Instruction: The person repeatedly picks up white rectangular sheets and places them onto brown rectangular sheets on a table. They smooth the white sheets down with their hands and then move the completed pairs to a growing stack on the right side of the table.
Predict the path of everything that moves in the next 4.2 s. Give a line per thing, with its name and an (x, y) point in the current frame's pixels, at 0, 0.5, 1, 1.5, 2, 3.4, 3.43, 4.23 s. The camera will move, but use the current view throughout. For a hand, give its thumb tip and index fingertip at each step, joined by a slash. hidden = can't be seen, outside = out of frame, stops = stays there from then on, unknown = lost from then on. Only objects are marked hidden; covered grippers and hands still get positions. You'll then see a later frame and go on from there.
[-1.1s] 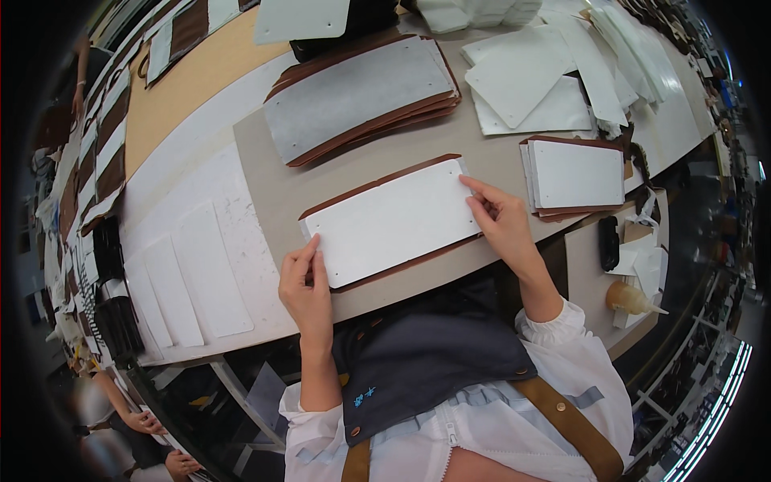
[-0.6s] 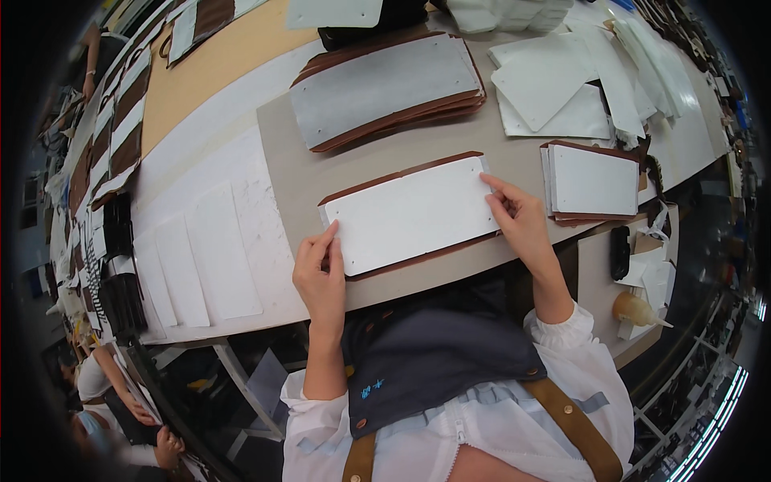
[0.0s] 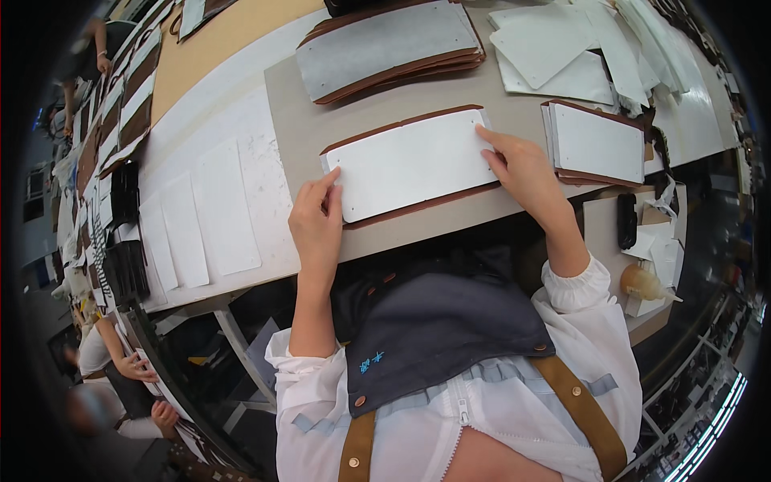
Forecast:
white rectangular sheet: (410, 164) (411, 163) (409, 161) (407, 159) (407, 159) (413, 151) (413, 151) (584, 139)
brown rectangular sheet with gray backing: (410, 165) (410, 165) (410, 165) (410, 165) (410, 165) (414, 150) (414, 150) (584, 139)
left hand: (337, 189)/(337, 171) (338, 188)/(338, 169) (334, 200)/(329, 177) (346, 209)/(337, 183) (403, 177)/(381, 136) (333, 167)/(334, 160) (331, 168)/(332, 160) (354, 177)/(357, 169)
right hand: (488, 153)/(482, 129) (489, 153)/(478, 126) (483, 166)/(485, 135) (470, 181)/(473, 144) (411, 176)/(413, 125) (476, 165)/(497, 129) (483, 159)/(499, 129) (634, 139)/(650, 140)

